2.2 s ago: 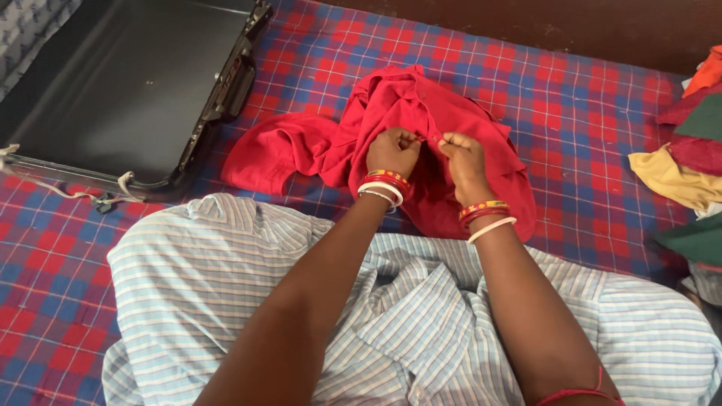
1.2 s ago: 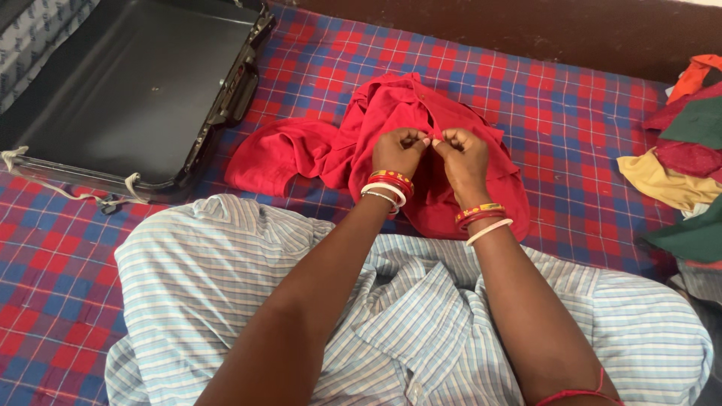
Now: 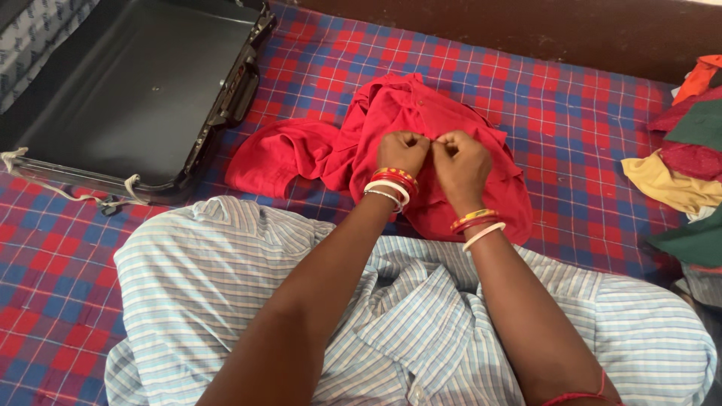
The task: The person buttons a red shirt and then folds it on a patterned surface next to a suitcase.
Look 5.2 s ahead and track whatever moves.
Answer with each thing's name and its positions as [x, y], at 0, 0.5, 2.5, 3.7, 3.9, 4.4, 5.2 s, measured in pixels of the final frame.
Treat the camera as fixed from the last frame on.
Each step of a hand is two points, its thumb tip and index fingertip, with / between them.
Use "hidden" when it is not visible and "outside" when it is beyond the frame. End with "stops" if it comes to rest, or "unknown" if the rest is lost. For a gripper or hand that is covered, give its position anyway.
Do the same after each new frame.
red shirt: [420, 147] [408, 152] outside [496, 151] [465, 143] [472, 125] [424, 38]
left hand: [424, 141]/[422, 142] [348, 116]/[356, 125] outside [512, 73]/[512, 58] [433, 17]/[441, 2] [388, 207]/[378, 191] [334, 58]/[314, 28]
right hand: [437, 142]/[440, 143] [470, 146]/[487, 138] outside [556, 15]/[564, 15] [502, 44]/[524, 23] outside [526, 67]/[545, 25]

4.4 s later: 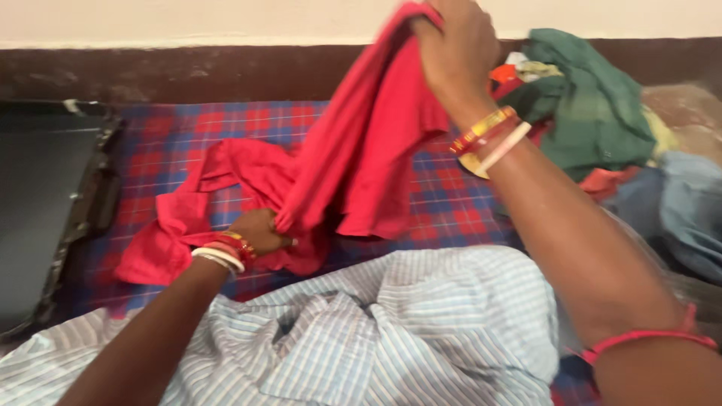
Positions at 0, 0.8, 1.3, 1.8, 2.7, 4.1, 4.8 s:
red shirt: [338, 158] [293, 95] [285, 146] [272, 109] [308, 156] [314, 166] [321, 166]
left hand: [297, 245]/[286, 233] [219, 126]/[193, 103] [225, 211]/[234, 204] [167, 74]/[162, 59] [259, 240]/[275, 223] [293, 192]/[269, 171] [198, 173]/[166, 167]
right hand: [418, 19]/[429, 14] [382, 102]/[382, 69] [406, 165]/[399, 160] [404, 108]/[391, 128] [460, 174]/[452, 166] [337, 174]/[349, 155] [292, 187]/[292, 167]

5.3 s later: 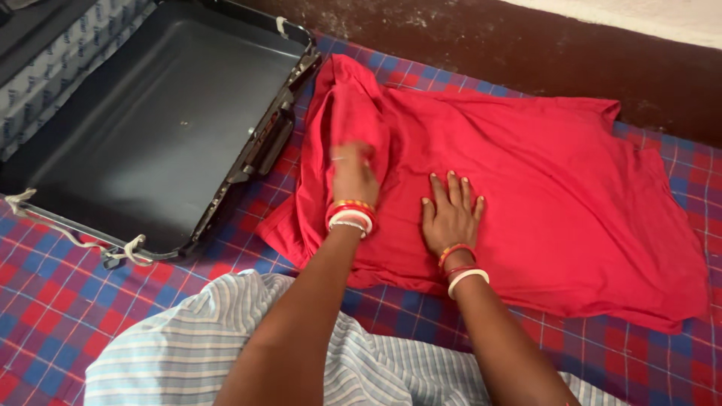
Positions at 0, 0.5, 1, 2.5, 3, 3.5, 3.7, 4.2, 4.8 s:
red shirt: [479, 194] [480, 188] [485, 193] [477, 195] [479, 197] [466, 202] [469, 196] [470, 195] [459, 190]
left hand: [367, 161]/[369, 148] [295, 150]/[292, 147] [286, 169]/[300, 160] [371, 155]/[361, 127] [340, 120]/[320, 114] [309, 169]/[273, 156] [327, 184]/[296, 192] [285, 203]/[268, 205] [410, 209]/[377, 171]
right hand: [425, 199]/[436, 174] [425, 202]/[436, 176] [423, 201]/[434, 176] [424, 203]/[435, 180] [424, 203]/[434, 180] [421, 211]/[435, 186] [401, 236]/[415, 204] [396, 243]/[410, 209] [531, 225]/[565, 211]

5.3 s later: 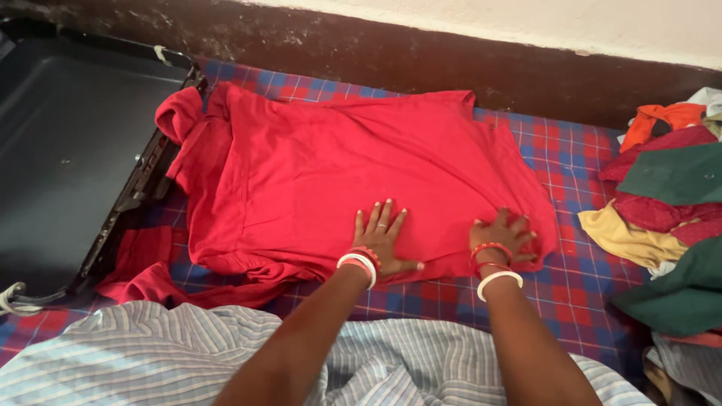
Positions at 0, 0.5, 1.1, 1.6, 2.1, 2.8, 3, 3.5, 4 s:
red shirt: [361, 186] [360, 203] [381, 214] [375, 223] [391, 216] [390, 214] [385, 212] [389, 214] [372, 215]
left hand: [423, 262]/[401, 202] [379, 314]/[420, 282] [404, 227]/[395, 192] [407, 187]/[392, 157] [363, 150]/[349, 125] [272, 98]/[265, 91] [281, 107]/[259, 89] [357, 159]/[342, 129] [419, 192]/[404, 156]
right hand: [476, 218]/[505, 204] [524, 248]/[540, 243] [422, 219]/[435, 194] [461, 142]/[475, 144] [459, 131]/[479, 105] [487, 115]/[494, 104] [459, 123]/[478, 101] [475, 149]/[488, 134] [516, 181]/[527, 176]

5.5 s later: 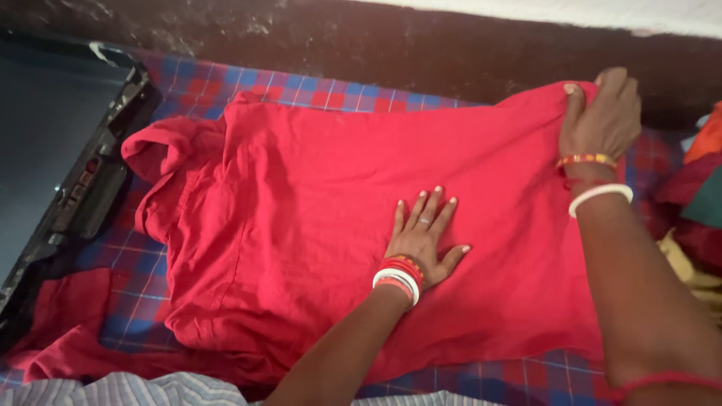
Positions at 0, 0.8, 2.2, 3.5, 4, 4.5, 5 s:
red shirt: [384, 231] [402, 243] [406, 220] [389, 225] [379, 236] [394, 240] [400, 241]
left hand: [467, 247]/[450, 195] [356, 172]/[327, 143] [234, 196]/[172, 173] [368, 289]/[341, 238] [407, 385]/[418, 299] [406, 338]/[407, 282] [259, 234]/[215, 213]
right hand: [570, 90]/[598, 88] [483, 168]/[505, 144] [334, 234]/[352, 199] [487, 263]/[518, 251] [636, 293]/[668, 294] [416, 275]/[433, 242] [413, 273]/[442, 241]

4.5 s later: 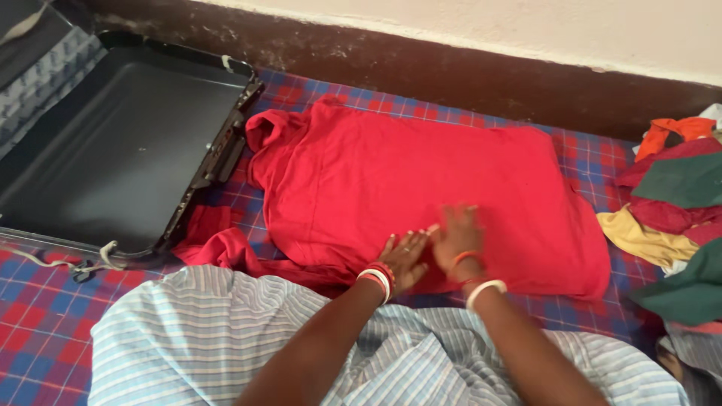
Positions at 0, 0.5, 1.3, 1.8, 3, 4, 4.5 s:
red shirt: [420, 203] [424, 203] [404, 173] [395, 178] [404, 174] [406, 180] [414, 197]
left hand: [428, 273]/[428, 233] [320, 196]/[289, 179] [314, 176]/[290, 152] [315, 178]/[288, 155] [309, 175]/[269, 158] [307, 172]/[283, 151] [303, 174]/[279, 151]
right hand: [435, 228]/[446, 207] [432, 229]/[452, 208] [291, 133]/[302, 106] [319, 26]/[314, 24] [318, 155]/[320, 136] [377, 151]/[388, 136] [442, 174]/[454, 158]

